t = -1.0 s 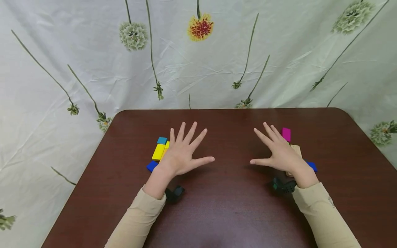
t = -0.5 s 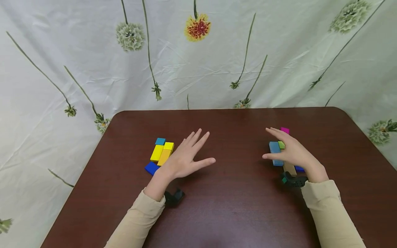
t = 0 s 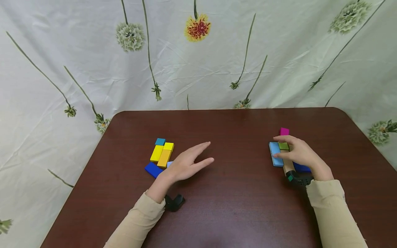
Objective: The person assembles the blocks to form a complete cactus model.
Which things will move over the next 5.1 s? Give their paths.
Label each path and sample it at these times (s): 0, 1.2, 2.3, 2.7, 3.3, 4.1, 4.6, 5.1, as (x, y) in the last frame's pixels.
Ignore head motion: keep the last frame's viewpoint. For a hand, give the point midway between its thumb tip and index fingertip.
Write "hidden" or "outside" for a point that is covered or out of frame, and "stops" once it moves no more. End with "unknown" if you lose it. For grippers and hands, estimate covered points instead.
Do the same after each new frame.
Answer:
long light blue block: (276, 154) (257, 159) (228, 177) (227, 183) (226, 188) stops
left hand: (203, 151) (205, 161) (213, 178) (215, 187) (215, 192) stops
right hand: (266, 147) (246, 153) (217, 173) (215, 180) (218, 193) (218, 193) unknown

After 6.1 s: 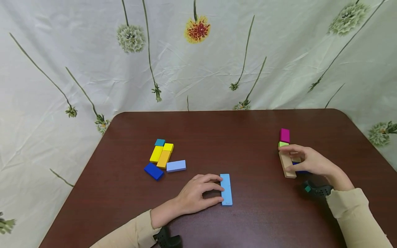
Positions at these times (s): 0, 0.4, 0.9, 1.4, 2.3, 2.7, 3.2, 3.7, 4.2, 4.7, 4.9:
long natural wood block: (287, 164) (287, 164) (287, 165) (286, 165) (270, 161) (264, 158) (258, 156) (246, 156) (238, 155) (228, 159) (226, 159)
small lime green cube: (283, 145) (283, 145) (283, 145) (282, 147) (279, 156) (273, 155) (272, 154) stops
right hand: (274, 159) (275, 158) (277, 158) (275, 159) (261, 157) (256, 155) (249, 154) (239, 151) (229, 149) (218, 152) (216, 154)

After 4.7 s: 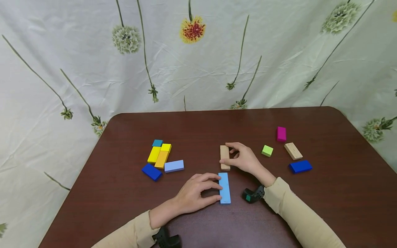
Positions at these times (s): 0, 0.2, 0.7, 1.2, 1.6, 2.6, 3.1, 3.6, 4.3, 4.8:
left hand: (214, 193) (214, 195) (215, 197) (218, 202) (218, 202) (218, 201) (217, 192) (216, 187) stops
right hand: (216, 152) (214, 153) (213, 156) (214, 160) (214, 160) (214, 160) (223, 149) (246, 141) (256, 148) (254, 147)

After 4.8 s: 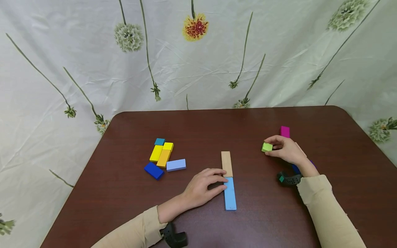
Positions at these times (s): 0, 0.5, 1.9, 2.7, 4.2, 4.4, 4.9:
small lime green cube: (267, 147) (251, 141) (230, 141) (225, 146) stops
right hand: (257, 147) (242, 141) (223, 139) (218, 144) (218, 145) (218, 146) (224, 141)

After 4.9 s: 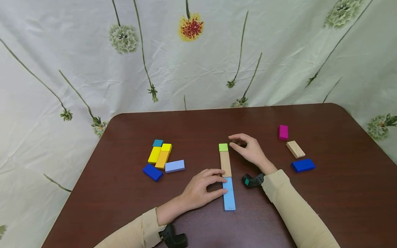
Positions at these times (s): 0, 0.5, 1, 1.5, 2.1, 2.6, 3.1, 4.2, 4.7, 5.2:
magenta block: (283, 132) (283, 132) (283, 132) (283, 132) (283, 132) (280, 132) (278, 132) (247, 150) (245, 152) (240, 155)
right hand: (222, 141) (247, 128) (266, 124) (275, 127) (276, 131) (275, 131) (272, 132) (243, 148) (240, 151) (236, 154)

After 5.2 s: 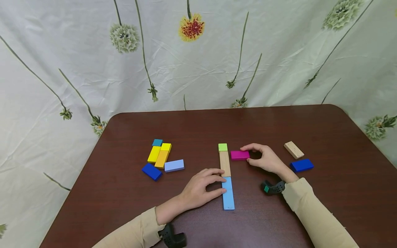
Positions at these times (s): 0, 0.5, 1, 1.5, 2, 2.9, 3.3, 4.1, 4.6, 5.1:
short natural wood block: (294, 149) (294, 149) (294, 149) (294, 149) (294, 149) (293, 150) (291, 149) (288, 148) (287, 147) (277, 142)
right hand: (236, 154) (234, 156) (233, 156) (248, 144) (271, 136) (284, 142) (281, 142) (281, 146) (279, 145) (270, 140)

